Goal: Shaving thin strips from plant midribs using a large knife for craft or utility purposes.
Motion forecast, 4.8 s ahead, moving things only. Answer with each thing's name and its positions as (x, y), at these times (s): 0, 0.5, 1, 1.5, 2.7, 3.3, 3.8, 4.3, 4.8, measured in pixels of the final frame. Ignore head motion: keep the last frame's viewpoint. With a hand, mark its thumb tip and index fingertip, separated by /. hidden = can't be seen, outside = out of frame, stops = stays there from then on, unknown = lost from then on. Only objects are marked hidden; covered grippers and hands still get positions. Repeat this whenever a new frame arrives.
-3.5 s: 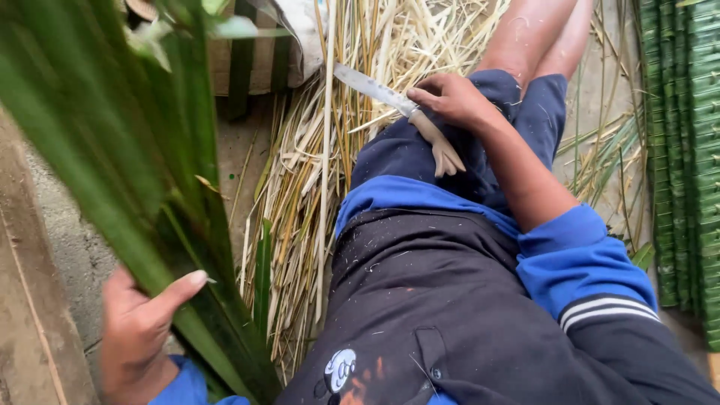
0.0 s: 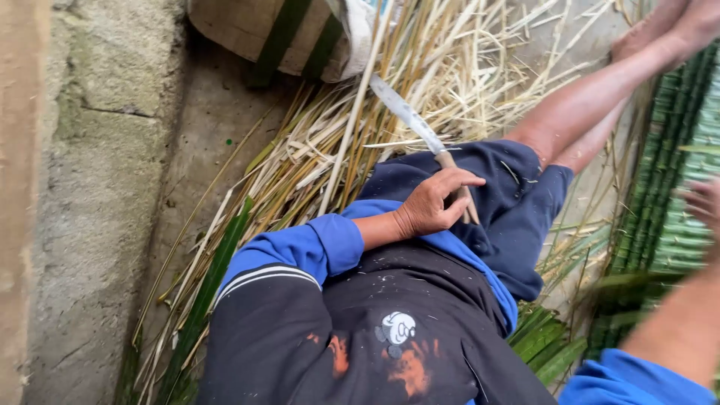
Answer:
large knife with carved wooden handle: (428, 137) (425, 126) (451, 131) (448, 127) (433, 108) (459, 148) stops
small bunch of green palm leaves: (295, 39) (295, 39) (308, 14) (326, 20) (264, 37) (495, 55) (579, 195) (627, 275) hidden
left hand: (462, 200)/(479, 182) (270, 56)/(255, 52) (274, 30)/(253, 35) (324, 42)/(306, 41) (227, 141)/(214, 131) (386, 126)/(386, 96) (386, 152)/(398, 129) (450, 225)/(470, 217) (420, 188)/(432, 184)
right hand: (677, 172)/(676, 166) (433, 157)/(443, 128) (446, 166)/(461, 139) (443, 165)/(460, 140) (398, 132)/(419, 102) (459, 80)/(503, 48) unknown

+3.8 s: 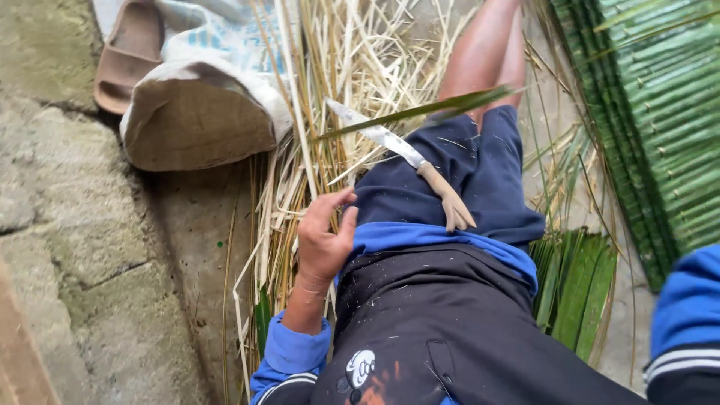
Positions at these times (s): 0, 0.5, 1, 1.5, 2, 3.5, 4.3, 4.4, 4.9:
large knife with carved wooden handle: (409, 155) (409, 155) (409, 155) (409, 155) (397, 147) (396, 91) outside (429, 11) (470, 87)
small bunch of green palm leaves: (554, 131) (637, 156) hidden hidden hidden hidden hidden hidden hidden
long pale midrib strip: (302, 135) (302, 135) (302, 135) (302, 135) (287, 126) (329, 85) (342, 127) (330, 118) (365, 125)
left hand: (354, 211)/(351, 189) (447, 234)/(459, 219) (402, 214)/(410, 204) (307, 191)/(308, 184) (308, 167)/(297, 156) (334, 177)/(332, 176) (322, 269)/(331, 269) (323, 236)/(332, 240) (371, 93)/(384, 86)

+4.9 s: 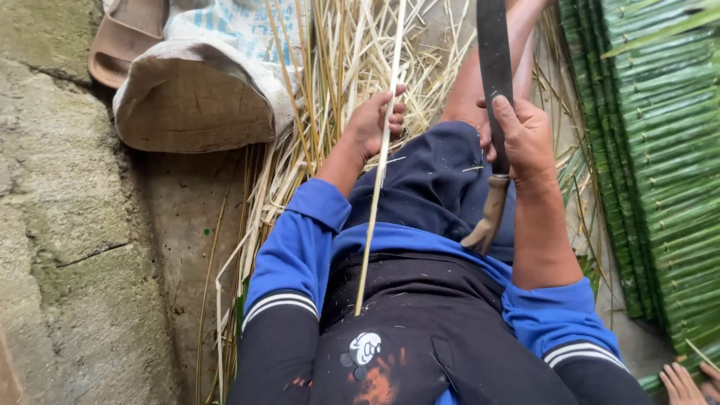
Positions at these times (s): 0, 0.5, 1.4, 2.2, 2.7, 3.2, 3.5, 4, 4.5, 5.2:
large knife with carved wooden handle: (498, 101) (470, 100) (441, 98) (452, 98) (467, 100) (479, 97) (472, 93) (474, 85) (469, 90) (455, 95)
long pale midrib strip: (388, 124) (376, 127) (412, 129) (422, 154) (429, 141) (450, 145) (450, 144) (441, 141) (431, 141) (431, 140)
left hand: (391, 92)/(404, 87) (363, 182)/(375, 180) (357, 240)/(371, 248) (386, 210)/(400, 199) (411, 178)/(423, 167) (433, 194)/(433, 164) (435, 198)/(436, 170) (431, 192)/(432, 163) (426, 188)/(430, 160) (424, 187)/(428, 163)
right hand: (502, 96)/(483, 103) (468, 105)/(462, 126) (419, 101)/(439, 121) (425, 107)/(440, 111) (424, 116)/(458, 103) (444, 108)/(466, 96) (449, 109)/(460, 95) (470, 91)/(467, 102) (438, 111)/(469, 76) (439, 103)/(460, 128)

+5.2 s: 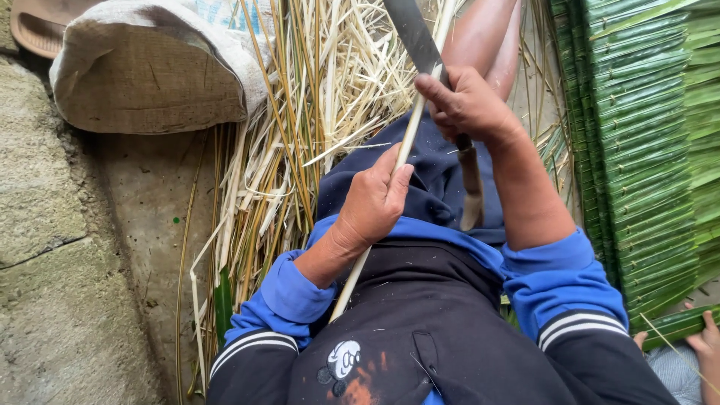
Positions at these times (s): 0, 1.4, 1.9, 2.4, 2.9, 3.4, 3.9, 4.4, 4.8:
large knife with carved wooden handle: (436, 70) (407, 96) (415, 45) (429, 36) (435, 38) (435, 49) (421, 46) (426, 52) (441, 54)
long pale midrib strip: (413, 124) (396, 133) (382, 110) (401, 103) (399, 111) (394, 115) (389, 111) (381, 101) (396, 103)
left hand: (406, 173)/(409, 146) (409, 156)/(403, 129) (344, 214)/(341, 204) (364, 212)/(359, 200) (359, 206)/(354, 195) (358, 202)/(352, 194) (364, 202)/(360, 192) (356, 183)/(350, 172) (373, 180)/(368, 166)
right hand: (419, 80)/(442, 106) (416, 93)/(438, 143) (377, 65)/(404, 58) (413, 54)/(418, 51) (395, 65)/(426, 34) (395, 71)/(426, 53) (397, 56)/(411, 64) (390, 69)/(414, 61) (398, 67)/(430, 42)

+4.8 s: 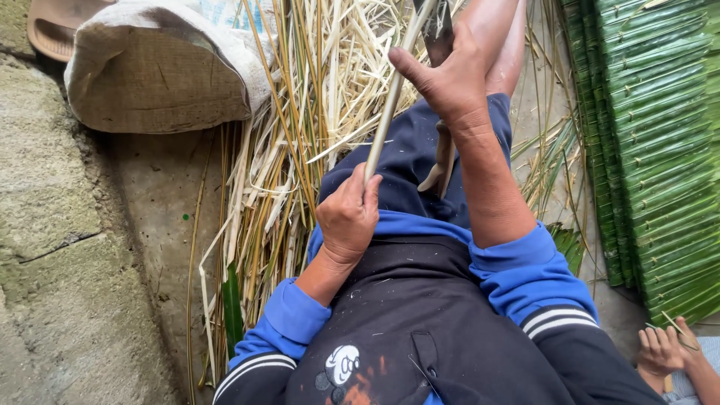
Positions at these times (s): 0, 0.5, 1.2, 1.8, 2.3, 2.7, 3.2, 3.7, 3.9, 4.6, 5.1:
large knife with carved wooden handle: (439, 43) (453, 42) (460, 30) (452, 36) (454, 51) (441, 46) (427, 54) (397, 74) (384, 77) (365, 95) (383, 58)
long pale midrib strip: (393, 96) (403, 98) (411, 99) (411, 96) (409, 102) (399, 105) (397, 104) (384, 106) (375, 109) (366, 112) (374, 108)
left hand: (371, 176)/(366, 161) (379, 179)/(374, 159) (388, 185)/(384, 163) (383, 186)/(378, 166) (381, 183)/(377, 166) (378, 178)/(372, 160) (376, 177)/(371, 162) (369, 170)/(364, 157) (363, 168)/(358, 155) (369, 161)/(358, 148) (363, 177)/(373, 179)
right hand: (393, 58)/(427, 30) (402, 52)/(438, 33) (420, 30)/(453, 8) (426, 31)/(432, 35) (453, 8)/(448, 65) (392, 71)/(437, 18) (400, 51)/(415, 67) (384, 78)/(403, 103) (387, 72)/(412, 111) (356, 101)/(382, 124) (379, 61)/(397, 89)

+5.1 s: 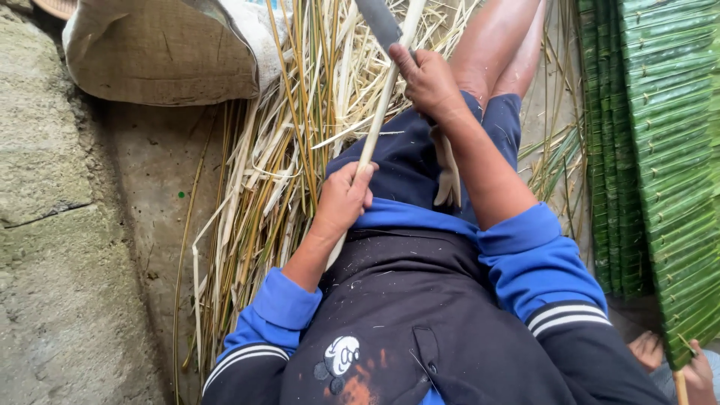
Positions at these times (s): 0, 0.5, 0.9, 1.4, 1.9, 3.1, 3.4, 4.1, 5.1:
large knife with carved wooden handle: (396, 47) (393, 72) (394, 79) (374, 97) (410, 83) (442, 59) (415, 59) (363, 44) (445, 69)
long pale midrib strip: (384, 99) (381, 107) (376, 112) (368, 122) (351, 105) (325, 95) (321, 73) (335, 128) (365, 3)
thin white midrib shaving: hidden hidden hidden (392, 57) (418, 64) (290, 35) (290, 35) (290, 35) hidden
left hand: (369, 170)/(378, 172) (373, 172)/(374, 180) (369, 166)/(374, 175) (364, 164)/(367, 175) (353, 161)/(350, 149) (299, 180)/(315, 191) (286, 232)/(291, 250) (245, 359)/(239, 354) (371, 13)/outside
right hand: (392, 49)/(407, 81) (381, 71)/(402, 104) (376, 89)/(398, 97) (381, 96)/(400, 134) (418, 73)/(441, 118) (429, 52)/(432, 46) (405, 31)/(411, 39) (370, 28)/(365, 49) (441, 66)/(438, 67)

